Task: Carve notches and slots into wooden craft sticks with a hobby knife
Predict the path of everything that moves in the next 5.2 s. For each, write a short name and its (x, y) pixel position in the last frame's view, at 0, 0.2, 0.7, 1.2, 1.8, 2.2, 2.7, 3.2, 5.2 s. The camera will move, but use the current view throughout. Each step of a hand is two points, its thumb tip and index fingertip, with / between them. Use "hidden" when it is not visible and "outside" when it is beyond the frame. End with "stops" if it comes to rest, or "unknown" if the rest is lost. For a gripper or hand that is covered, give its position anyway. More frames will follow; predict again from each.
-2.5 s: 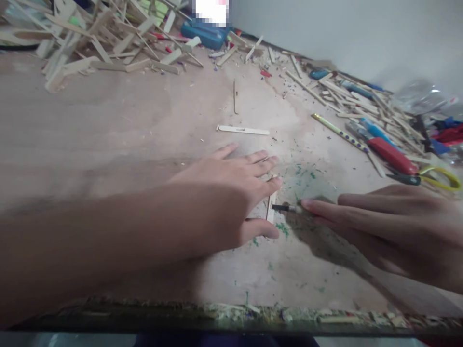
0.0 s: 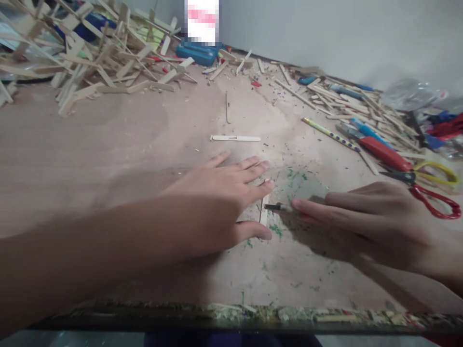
right hand: (321, 215)/(292, 208) (317, 212)/(293, 213) (314, 210)/(295, 210) (303, 215)/(287, 207) (305, 207)/(289, 205) (301, 216)/(284, 213) (303, 218)/(283, 212) (307, 210)/(288, 206) unknown

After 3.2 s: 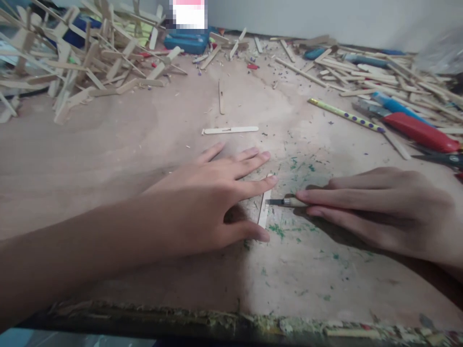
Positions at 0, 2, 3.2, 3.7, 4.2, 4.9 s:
left hand: (270, 238)/(277, 180) (271, 235)/(278, 180) (272, 237)/(277, 182) (272, 234)/(277, 184) (276, 236)/(274, 182) (238, 187)/(267, 189)

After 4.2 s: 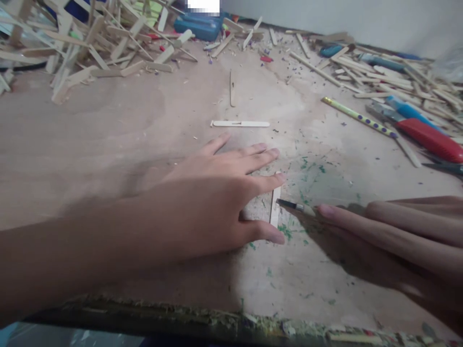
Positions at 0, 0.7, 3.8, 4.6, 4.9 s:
left hand: (281, 237)/(281, 181) (246, 184)/(274, 188) (281, 213)/(268, 190) (276, 223)/(268, 191) (275, 224)/(270, 190)
right hand: (347, 233)/(311, 209) (348, 220)/(314, 210) (324, 226)/(307, 204) (336, 218)/(306, 208) (324, 216)/(304, 206)

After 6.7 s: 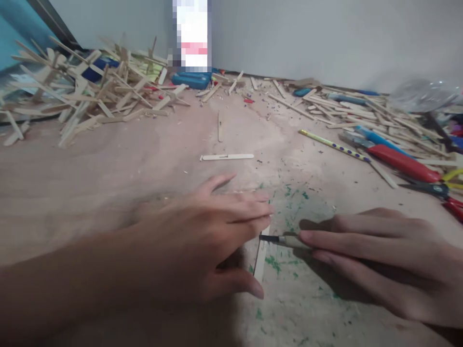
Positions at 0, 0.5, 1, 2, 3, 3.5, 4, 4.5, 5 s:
hobby knife with pale handle: (290, 241) (296, 256) (297, 255) (295, 254) (298, 256) (298, 257) (302, 252) (300, 261) (300, 258)
wooden craft stick: (263, 251) (264, 254) (264, 255) (262, 254) (263, 256) (260, 259) (259, 257) (265, 260) (241, 272)
left hand: (268, 293)/(275, 225) (257, 285)/(284, 231) (262, 279)/(282, 230) (264, 287)/(278, 232) (241, 230)/(224, 256) (235, 219)/(217, 254) (235, 220)/(220, 253) (242, 231)/(228, 259) (263, 243)/(255, 247)
right hand: (330, 246)/(293, 240) (337, 257)/(291, 246) (346, 250)/(299, 254) (331, 296)/(304, 252) (344, 258)/(297, 255) (337, 290)/(308, 261) (335, 317)/(304, 268) (336, 306)/(304, 260) (338, 265)/(301, 257)

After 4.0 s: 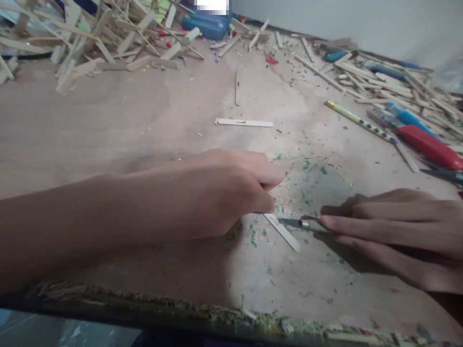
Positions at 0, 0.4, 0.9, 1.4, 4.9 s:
wooden craft stick: (275, 224) (280, 226) (255, 235) (268, 237) (279, 221)
left hand: (253, 188)/(235, 218) (259, 199)/(242, 223) (279, 211)/(269, 216) (275, 213)/(253, 215) (284, 256)/(296, 196)
right hand: (336, 280)/(313, 239) (340, 271)/(316, 231) (355, 236)/(319, 225) (347, 231)/(308, 218) unknown

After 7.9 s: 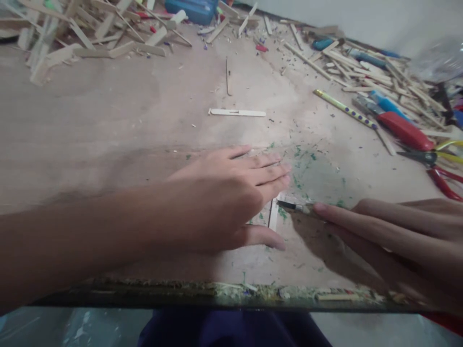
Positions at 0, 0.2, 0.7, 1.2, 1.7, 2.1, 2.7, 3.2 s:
wooden craft stick: (274, 208) (277, 206) (284, 208) stops
left hand: (285, 234)/(288, 180) (262, 191)/(285, 193) (251, 184)/(254, 209) (258, 195)/(255, 212) (254, 201)/(243, 218) (248, 205)/(235, 226) (252, 204)/(232, 229) (266, 203)/(238, 225)

